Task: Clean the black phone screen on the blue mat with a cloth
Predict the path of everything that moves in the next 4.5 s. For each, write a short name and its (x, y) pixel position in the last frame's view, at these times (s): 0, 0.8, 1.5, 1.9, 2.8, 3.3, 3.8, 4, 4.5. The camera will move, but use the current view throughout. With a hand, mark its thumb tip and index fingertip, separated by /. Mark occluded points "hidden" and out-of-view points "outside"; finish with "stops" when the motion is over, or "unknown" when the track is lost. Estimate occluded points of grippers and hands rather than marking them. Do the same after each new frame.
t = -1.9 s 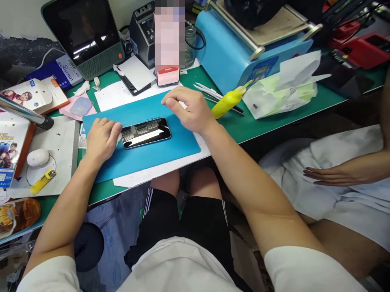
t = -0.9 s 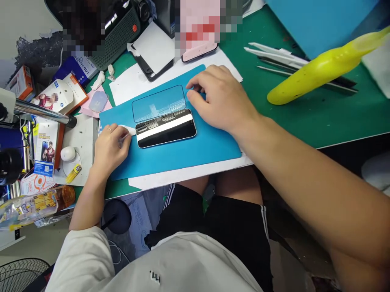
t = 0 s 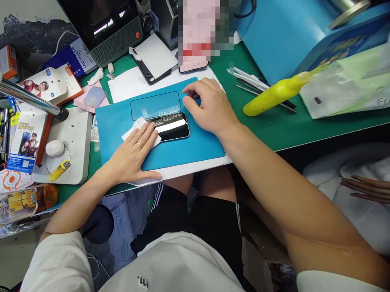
white cleaning cloth: (141, 132) (150, 130) (156, 135) (147, 134) (166, 136) (169, 126) (179, 121) (182, 125) (162, 124)
left hand: (162, 180)/(161, 130) (161, 164)/(161, 122) (169, 172)/(166, 126) (168, 163)/(152, 123) (176, 154)/(171, 129) (179, 151)/(176, 124) (183, 147)/(184, 122) (182, 147)/(188, 126) (179, 145)/(165, 123)
right hand: (181, 98)/(177, 97) (182, 92)/(178, 93) (182, 94)/(178, 94) (183, 93)/(180, 101) (182, 93)/(181, 100) (162, 79)/(155, 85) (165, 89)/(158, 92) (165, 85)/(158, 88) (168, 79)/(163, 86)

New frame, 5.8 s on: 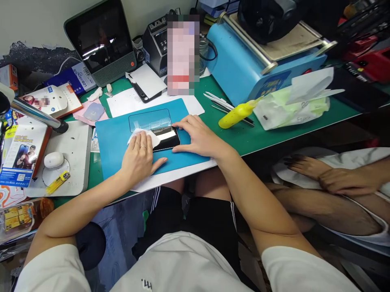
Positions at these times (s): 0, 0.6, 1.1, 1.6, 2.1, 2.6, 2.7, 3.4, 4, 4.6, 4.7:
white cleaning cloth: (145, 138) (143, 148) (158, 142) (162, 144) (136, 142) (138, 138) (135, 147) (141, 147) (171, 146) (169, 141) (168, 141)
left hand: (167, 160)/(149, 136) (166, 165)/(146, 147) (169, 159)/(160, 141) (173, 165)/(167, 144) (165, 164)/(144, 140) (169, 166)/(147, 138) (168, 170)/(142, 143) (174, 178)/(150, 146) (178, 178)/(182, 149) (179, 172)/(179, 142) (178, 168)/(177, 141)
right hand: (169, 152)/(168, 128) (168, 155)/(171, 135) (168, 156)/(171, 136) (169, 155)/(172, 136) (169, 155)/(169, 135) (169, 155)/(165, 125) (169, 154)/(165, 125) (170, 152)/(166, 125) (193, 149)/(167, 124) (192, 149)/(166, 124) (189, 150)/(166, 124)

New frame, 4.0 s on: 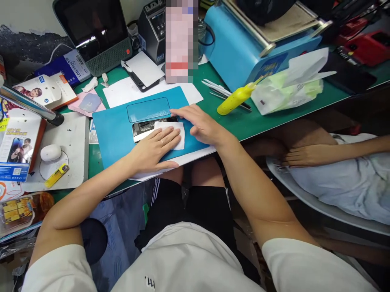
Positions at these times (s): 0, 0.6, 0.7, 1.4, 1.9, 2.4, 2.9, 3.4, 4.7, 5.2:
white cleaning cloth: (171, 135) (167, 129) (167, 129) (130, 130) (161, 127) (148, 127) (133, 145) (138, 144) (139, 129) (167, 131)
left hand: (178, 166)/(181, 137) (179, 159)/(178, 131) (178, 156)/(176, 130) (160, 145)/(137, 126) (173, 154)/(172, 127) (171, 149)/(157, 127) (167, 156)/(141, 139) (175, 161)/(149, 138) (171, 149)/(148, 125) (175, 163)/(179, 134)
right hand: (194, 133)/(166, 113) (192, 133)/(165, 112) (190, 135)/(165, 112) (187, 134)/(165, 112) (182, 140)/(164, 111) (186, 135)/(165, 108) (188, 131)/(169, 102) (186, 131)/(168, 102) (186, 128)/(165, 110) (185, 128)/(165, 110)

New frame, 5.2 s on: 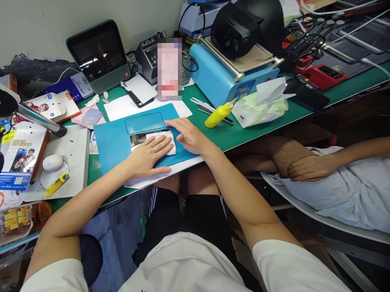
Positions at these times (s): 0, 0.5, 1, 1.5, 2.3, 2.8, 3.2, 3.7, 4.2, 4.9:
clear glass screen protector: (145, 122) (145, 122) (145, 122) (145, 122) (147, 122) (148, 123) (152, 127) (154, 137) stops
white cleaning cloth: (163, 142) (136, 146) (149, 142) (135, 140) (113, 138) stops
left hand: (172, 171)/(174, 145) (164, 160)/(140, 141) (173, 170)/(159, 142) (139, 152)/(141, 151) (131, 122)/(125, 112) (128, 119)/(133, 123) (128, 127)/(129, 141) (146, 146)/(144, 134) (148, 148)/(143, 132) (149, 153)/(142, 131)
right hand: (179, 140)/(161, 123) (178, 137)/(161, 125) (172, 144)/(167, 116) (159, 131)/(153, 105) (157, 132)/(151, 111) (156, 115)/(157, 119) (169, 120)/(160, 121) (172, 138)/(164, 136) (172, 144)/(165, 146) (169, 148)/(162, 124)

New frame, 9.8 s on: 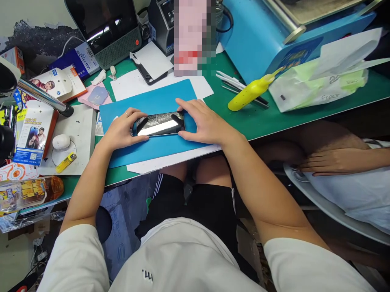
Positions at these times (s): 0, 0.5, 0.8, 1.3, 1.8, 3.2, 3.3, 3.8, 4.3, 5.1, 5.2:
white cleaning cloth: (116, 119) (116, 119) (116, 119) (116, 119) hidden (129, 132) (131, 129) (138, 126) (148, 130) (141, 134) (139, 131)
left hand: (149, 139)/(147, 117) (142, 138)/(146, 114) (135, 126)/(142, 116) (147, 140)/(144, 118) (147, 137)/(144, 120) (125, 134)/(128, 131) (126, 129)/(129, 129) (140, 125)/(142, 126) (143, 131)/(146, 133) (138, 127)/(144, 129) (137, 128)/(144, 129)
right hand: (179, 133)/(170, 99) (188, 115)/(174, 95) (188, 115)/(174, 97) (189, 115)/(173, 103) (176, 135)/(170, 105) (177, 134)/(169, 109) (176, 133)/(169, 108) (180, 135)/(169, 105) (190, 127)/(170, 106) stops

